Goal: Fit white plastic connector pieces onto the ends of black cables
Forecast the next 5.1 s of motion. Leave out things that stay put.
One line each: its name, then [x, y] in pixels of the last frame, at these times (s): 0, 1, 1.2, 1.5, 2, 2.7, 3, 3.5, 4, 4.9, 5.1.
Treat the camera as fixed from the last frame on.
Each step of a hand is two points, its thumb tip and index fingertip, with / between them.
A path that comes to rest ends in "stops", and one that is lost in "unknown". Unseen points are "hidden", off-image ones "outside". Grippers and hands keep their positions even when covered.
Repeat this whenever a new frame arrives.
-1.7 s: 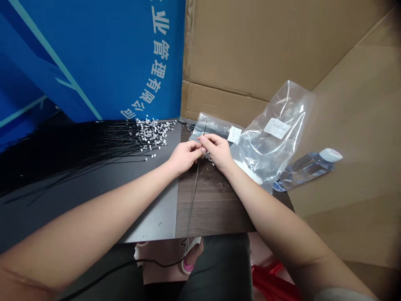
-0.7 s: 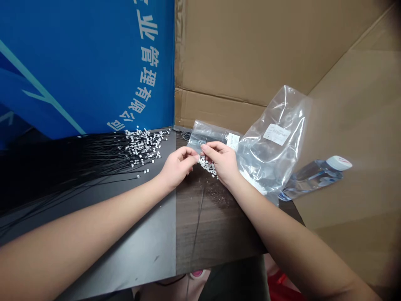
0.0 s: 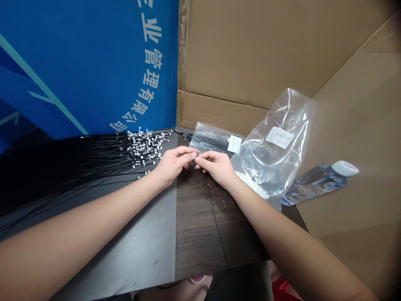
thin black cable: [215, 219] [225, 220] [225, 220] [224, 220] [224, 220] [222, 219] [212, 219] [208, 221] [209, 222] [212, 226] [214, 226]
left hand: [199, 155]/[199, 154] [198, 157]/[195, 159] [196, 157]/[193, 160] [198, 158]/[195, 160] [196, 156]/[192, 161] [198, 153]/[195, 153] [198, 155]/[196, 155] [199, 157]/[195, 159] [198, 154]/[194, 156] [201, 156]/[197, 160] [202, 156]/[198, 158]

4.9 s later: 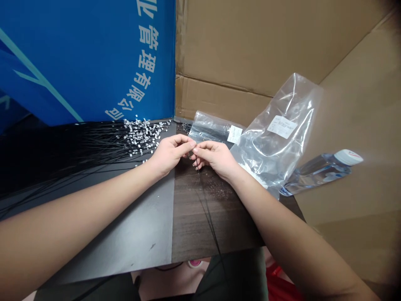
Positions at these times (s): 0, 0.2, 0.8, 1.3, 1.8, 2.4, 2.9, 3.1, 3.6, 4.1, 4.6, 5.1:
thin black cable: [209, 213] [210, 213] [234, 204] [234, 208] [231, 203] [231, 203] [234, 208] [232, 208] [224, 210] [221, 211] [218, 210] [221, 209]
small white plastic connector: hidden hidden hidden hidden hidden hidden hidden [192, 135] [185, 139] [184, 145] [191, 146] [186, 146]
left hand: [199, 144]/[195, 149] [199, 144]/[195, 147] [195, 155]/[195, 153] [201, 157]/[203, 154] [202, 155]/[199, 158] [201, 154]/[198, 157] [196, 149]/[197, 151] [190, 137]/[191, 140] [188, 141]/[184, 138] [188, 145]/[186, 141] [193, 152]/[192, 149] [190, 144]/[189, 149]
right hand: [191, 149]/[194, 152] [192, 149]/[196, 153] [220, 132]/[220, 134] [219, 130]/[217, 134] [215, 131]/[214, 134] [216, 129]/[215, 133] [216, 130]/[216, 134] [212, 133]/[212, 137] [195, 148]/[197, 150] [192, 148]/[195, 151] [189, 148]/[191, 151] [195, 146]/[196, 150]

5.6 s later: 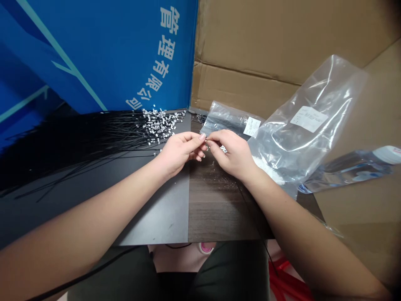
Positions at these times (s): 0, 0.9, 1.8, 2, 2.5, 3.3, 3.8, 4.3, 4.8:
left hand: [211, 136]/[207, 145] [210, 138]/[203, 146] [207, 141]/[202, 146] [202, 138]/[199, 141] [203, 139]/[200, 143] [203, 140]/[199, 145] [203, 141]/[202, 143] stops

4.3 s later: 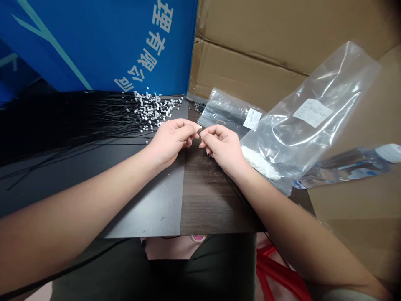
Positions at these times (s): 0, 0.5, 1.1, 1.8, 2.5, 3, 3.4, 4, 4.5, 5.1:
thin black cable: [235, 188] [234, 189] [234, 192] [229, 193] [216, 197] [201, 203] [196, 204] [193, 205] [183, 202] [182, 203]
small white plastic connector: [199, 127] [201, 128] [201, 128] [199, 129] [201, 127] [202, 130] [204, 131] [203, 134] stops
left hand: [201, 130]/[199, 132] [201, 131]/[200, 133] [201, 132]/[200, 134] [202, 130]/[196, 136] [206, 129]/[201, 136] [204, 135]/[201, 139] [204, 136]/[202, 139] [200, 138]/[198, 142] stops
right hand: [201, 134]/[202, 138] [201, 134]/[202, 138] [201, 134]/[202, 137] [203, 129]/[203, 123] [205, 129]/[202, 132] [206, 130]/[204, 131] [206, 132]/[204, 136] [206, 135]/[202, 139] [204, 137]/[204, 142] [204, 139]/[203, 143]

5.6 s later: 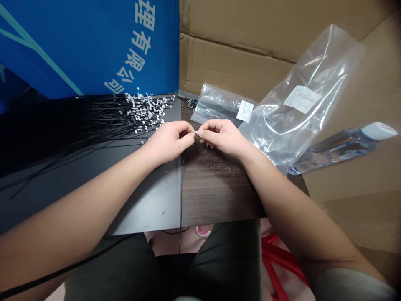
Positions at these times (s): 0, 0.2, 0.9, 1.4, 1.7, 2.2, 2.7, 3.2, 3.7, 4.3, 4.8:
thin black cable: [181, 196] [183, 197] [182, 195] [180, 193] [177, 191] [165, 191] [165, 190] [165, 189] [162, 189] stops
small white plastic connector: [197, 132] [198, 130] [197, 127] [197, 125] [196, 122] [197, 122] [196, 123] [197, 125] [197, 129] [195, 124] [196, 129]
left hand: [195, 137]/[193, 140] [196, 135]/[195, 139] [198, 137]/[194, 137] [198, 133]/[193, 135] [197, 130]/[193, 131] [199, 129]/[195, 130] [197, 129]/[193, 130] [196, 131]/[193, 131] [195, 133]/[193, 133] [194, 131]/[191, 130] [196, 133]/[193, 134]
right hand: [197, 133]/[200, 137] [197, 131]/[202, 135] [197, 128]/[201, 132] [196, 125]/[200, 130] [196, 123]/[199, 128] [196, 121]/[200, 128] [195, 122]/[199, 128] [196, 125]/[200, 130] [197, 130]/[200, 135] [198, 128]/[197, 131] [197, 129]/[198, 135]

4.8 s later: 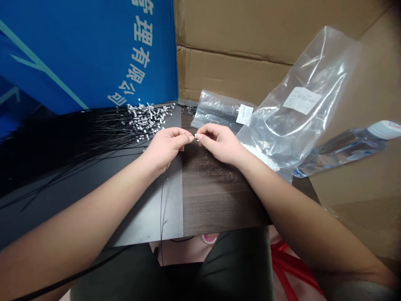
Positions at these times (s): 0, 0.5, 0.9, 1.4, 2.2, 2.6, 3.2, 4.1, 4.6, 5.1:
thin black cable: [162, 198] [162, 199] [160, 201] [142, 202] [71, 115] hidden hidden hidden hidden hidden
small white plastic connector: [196, 135] [195, 138] [194, 141] [184, 139] hidden hidden hidden hidden hidden hidden
thin black cable: hidden hidden hidden hidden hidden hidden hidden [332, 52] [225, 187] [227, 194]
left hand: [196, 140]/[193, 140] [197, 140]/[193, 142] [197, 138]/[192, 143] [183, 135]/[182, 139] [77, 111]/[71, 119] [135, 132]/[137, 128] [233, 192]/[230, 193] [236, 198]/[238, 202] [207, 146]/[207, 147] [199, 137]/[196, 140]
right hand: [197, 136]/[198, 141] [197, 137]/[198, 142] [198, 135]/[199, 139] [208, 126]/[210, 129] [209, 123]/[210, 130] [217, 118]/[216, 126] [187, 108]/[186, 110] unknown

